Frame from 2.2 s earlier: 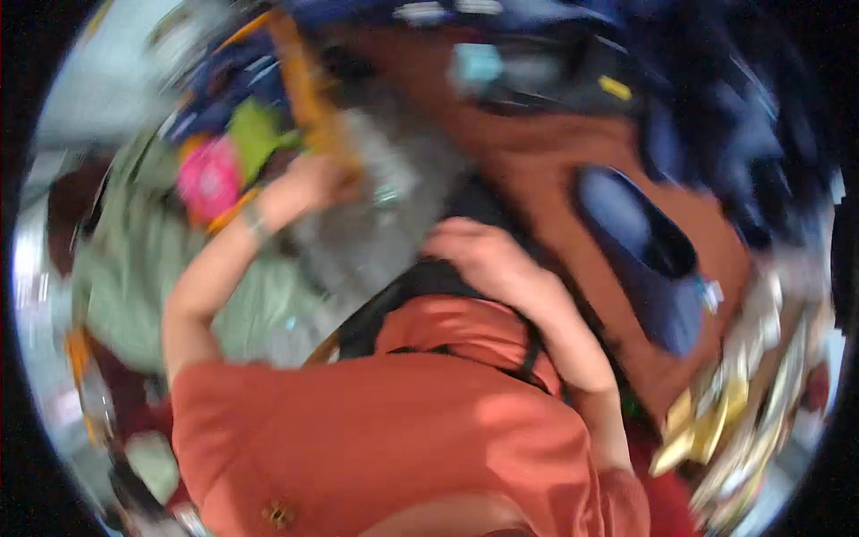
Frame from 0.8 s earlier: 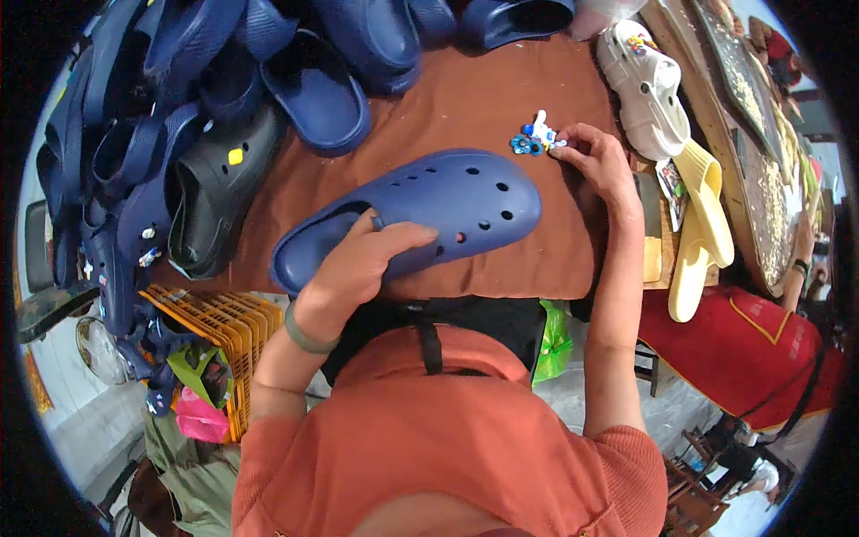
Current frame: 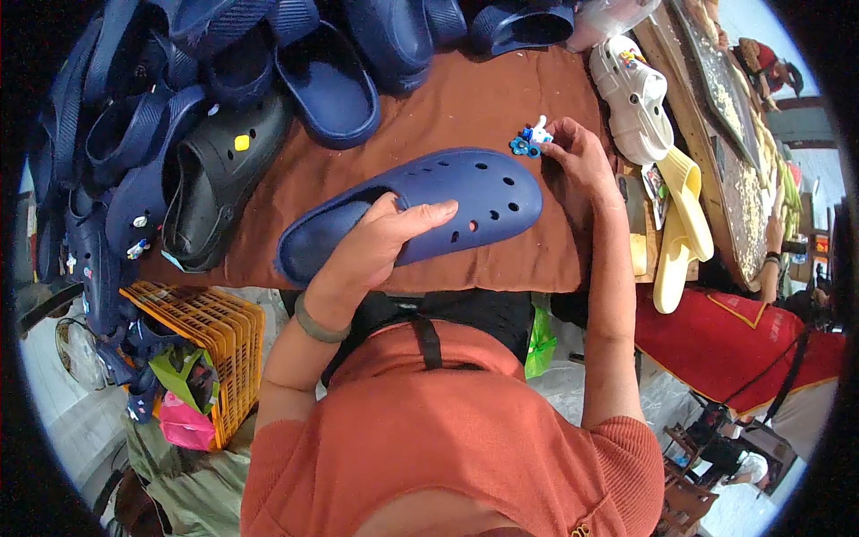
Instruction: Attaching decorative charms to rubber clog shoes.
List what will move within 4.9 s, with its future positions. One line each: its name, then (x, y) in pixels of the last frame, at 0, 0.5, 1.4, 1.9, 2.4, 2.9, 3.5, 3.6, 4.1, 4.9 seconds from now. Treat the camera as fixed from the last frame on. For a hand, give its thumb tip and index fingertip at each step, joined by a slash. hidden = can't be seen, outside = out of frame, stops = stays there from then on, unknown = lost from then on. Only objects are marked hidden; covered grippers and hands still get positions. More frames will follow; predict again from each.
navy blue clog: (409, 211) (414, 211) (399, 222) (403, 224) (413, 227) (424, 238) (409, 229) (406, 228) (399, 237) (401, 219)
large white and blue bunny charm: (540, 133) (533, 131) (520, 198) (520, 205) (524, 213) (531, 243) (523, 214) (522, 216) (513, 205) (497, 187)
small pink and blue charm: (532, 150) (532, 150) (532, 150) (532, 150) (532, 150) (522, 154) (556, 162) (533, 175) (474, 195) (529, 217)
left hand: (447, 205)/(459, 193) (450, 212)/(462, 197) (467, 253)/(480, 211) (468, 271)/(479, 234) (465, 291)/(473, 260) (457, 319)/(461, 296) (462, 278)/(473, 256) (466, 278)/(477, 256) (467, 292)/(471, 269) (451, 211)/(464, 197)
right hand: (543, 147)/(546, 135) (537, 142)/(543, 123) (528, 202)/(521, 165) (517, 203)/(515, 156) (528, 210)/(529, 160) (523, 161)/(531, 142) (546, 171)/(549, 154) (533, 183)/(529, 165) (480, 198)/(482, 182) (537, 216)/(542, 214)

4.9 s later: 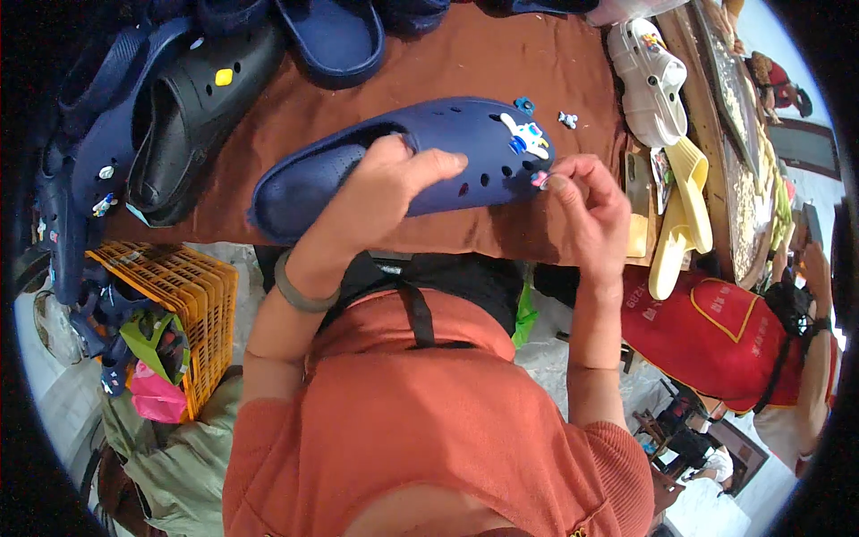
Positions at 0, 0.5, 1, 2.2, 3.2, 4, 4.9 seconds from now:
navy blue clog: (403, 164) (411, 157) (429, 151) (417, 157) (412, 160) (416, 163) (401, 175)
large white and blue bunny charm: (525, 136) (528, 135) (519, 137) (520, 136) (530, 148) (533, 154) (536, 161)
small pink and blue charm: (540, 180) (460, 195) (443, 195) (451, 191) (463, 212) (465, 220) (469, 232)
blue flower charm: (523, 105) (523, 105) (523, 105) (553, 166) (507, 184) (507, 192) (516, 201)
small white figure charm: (568, 119) (568, 119) (568, 119) (568, 119) (568, 119) (568, 119) (539, 114)
left hand: (463, 160)/(475, 148) (438, 172)/(428, 152) (444, 203)/(430, 191) (449, 194)/(424, 187) (457, 222)/(442, 213) (458, 229)/(449, 215) (467, 235)/(446, 225)
right hand: (549, 179)/(554, 178) (467, 199)/(480, 194) (456, 207)/(463, 195) (555, 177)/(560, 166) (513, 214)/(514, 191) (516, 217)/(517, 198) (542, 125)/(544, 109)

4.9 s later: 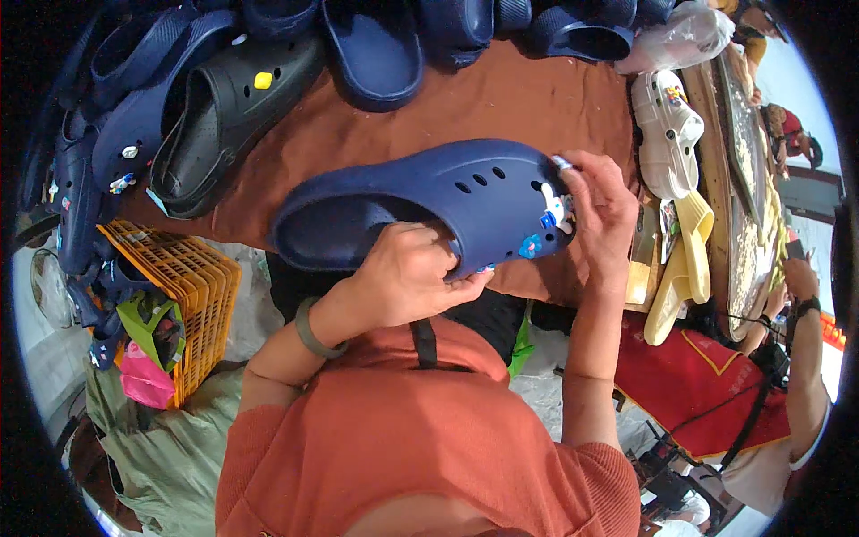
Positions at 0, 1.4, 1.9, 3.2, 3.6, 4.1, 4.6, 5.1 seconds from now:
navy blue clog: (427, 208) (399, 190) (425, 201) hidden hidden hidden hidden hidden
large white and blue bunny charm: (554, 209) hidden (540, 185) hidden hidden hidden hidden hidden
small pink and blue charm: (485, 270) hidden (486, 234) hidden hidden hidden hidden hidden
blue flower charm: (532, 246) hidden (530, 228) hidden hidden hidden hidden hidden
small white figure charm: (562, 164) (468, 156) (469, 157) hidden hidden hidden hidden hidden
left hand: (481, 272)/(463, 260) (496, 241)/(459, 231) (450, 226)/(427, 215) unknown
right hand: (563, 173)/(567, 159) (479, 165)/(489, 160) (541, 143)/(525, 135) (527, 129)/(510, 134) (523, 129)/(508, 134) (527, 130)/(516, 135) (526, 135)/(516, 138) (628, 112)/(558, 70)

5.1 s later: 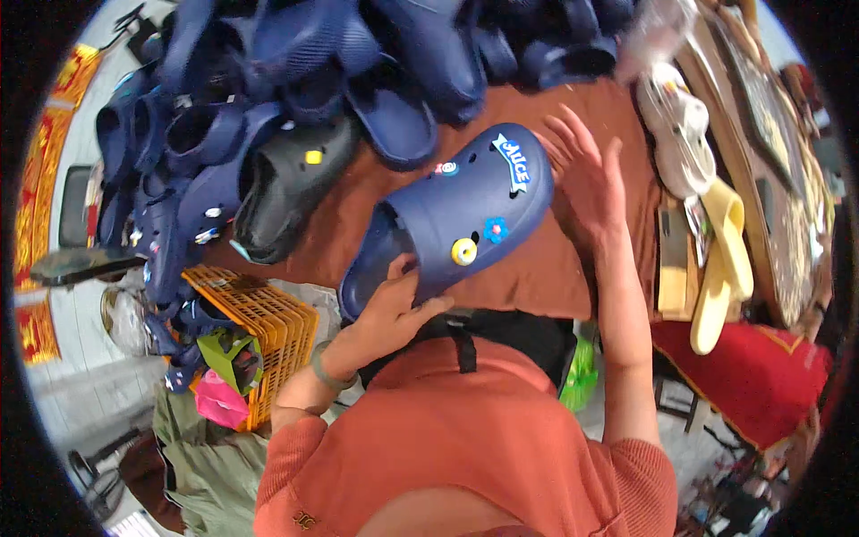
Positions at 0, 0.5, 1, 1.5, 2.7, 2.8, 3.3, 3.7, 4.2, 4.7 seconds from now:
navy blue clog: (446, 219) (462, 235) (465, 237) (471, 256) (474, 238) (465, 229) (467, 229) (470, 218) (475, 218) (463, 216)
blue ALICE banner charm: (513, 161) (538, 203) (540, 196) (549, 231) (543, 203) (526, 188) (544, 170) (554, 177) stops
pink and blue swirl charm: (446, 169) (476, 191) (492, 192) (507, 198) (581, 129) stops
blue flower charm: (495, 230) (519, 249) (523, 255) (529, 262) (525, 255) (518, 239) (525, 237) (527, 232) (531, 235) (515, 230)
round yellow charm: (463, 251) (495, 265) (500, 271) (505, 278) (502, 270) (499, 257) (499, 256) (495, 251) (496, 251) (475, 241)
left hand: (449, 303)/(441, 272) (496, 235)/(519, 212) (501, 236)/(512, 208) (510, 249)/(519, 226) (506, 242)/(518, 221) (502, 227)/(516, 208) (491, 221)/(499, 204) (489, 219)/(497, 207) (486, 220)/(497, 209) (470, 207)/(471, 187)
right hand: (619, 133)/(558, 111) (528, 234)/(520, 157) (528, 224)/(524, 159) (510, 211)/(495, 188) (572, 134)/(586, 112) (571, 149)/(591, 111) (528, 184)/(525, 144) (522, 173)/(535, 164) (511, 170)/(531, 174) (506, 174)/(517, 164)

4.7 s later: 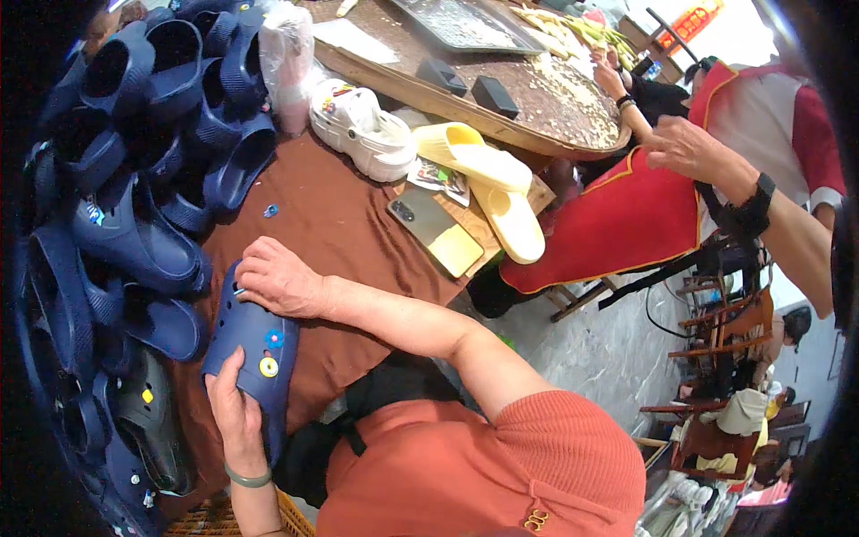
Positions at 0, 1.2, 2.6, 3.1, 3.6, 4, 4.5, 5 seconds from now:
navy blue clog: (250, 356) (242, 343) (235, 341) stops
blue ALICE banner charm: (242, 291) (280, 195) stops
blue flower charm: (274, 340) (264, 322) hidden (245, 205) stops
round yellow charm: (268, 367) (259, 344) (249, 342) (246, 340) (244, 338) (240, 309) hidden hidden
left hand: (238, 351)/(233, 333) (228, 329)/(229, 310) (214, 324)/(231, 305) unknown
right hand: (244, 302)/(244, 288) (270, 336)/(231, 295) (254, 263)/(245, 217) (254, 371)/(214, 323) (250, 360)/(221, 323) (236, 323)/(230, 297) (265, 241)/(258, 230) (266, 244)/(250, 219)

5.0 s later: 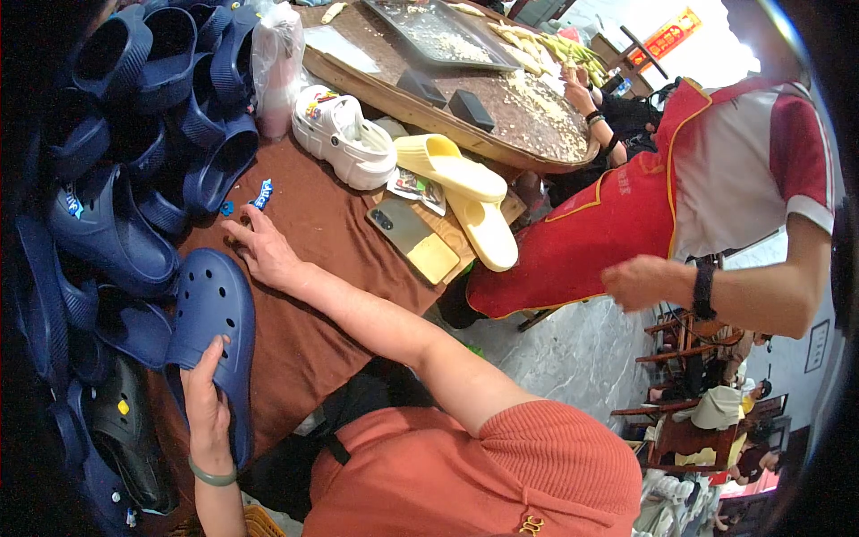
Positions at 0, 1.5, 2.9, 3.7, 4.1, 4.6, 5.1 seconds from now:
navy blue clog: (212, 349) (219, 367) (227, 360) (226, 369) (223, 371) (222, 369) (226, 365)
blue ALICE banner charm: (263, 193) (263, 193) (263, 193) (242, 204) (237, 278) (230, 279) (231, 287)
blue flower charm: (227, 208) (231, 220) (279, 178) (263, 194) (253, 205) stops
left hand: (215, 341)/(209, 326) (239, 381)/(233, 362) (261, 376)/(252, 369) (262, 373)/(257, 370) (262, 373)/(251, 357) (260, 372)/(253, 361) (263, 375)/(258, 372)
right hand: (243, 250)/(229, 223) (230, 222)/(230, 203) (274, 182)/(276, 170) (248, 211)/(247, 206) (233, 273)/(238, 272) (231, 275)/(230, 258) (230, 284)/(226, 256)

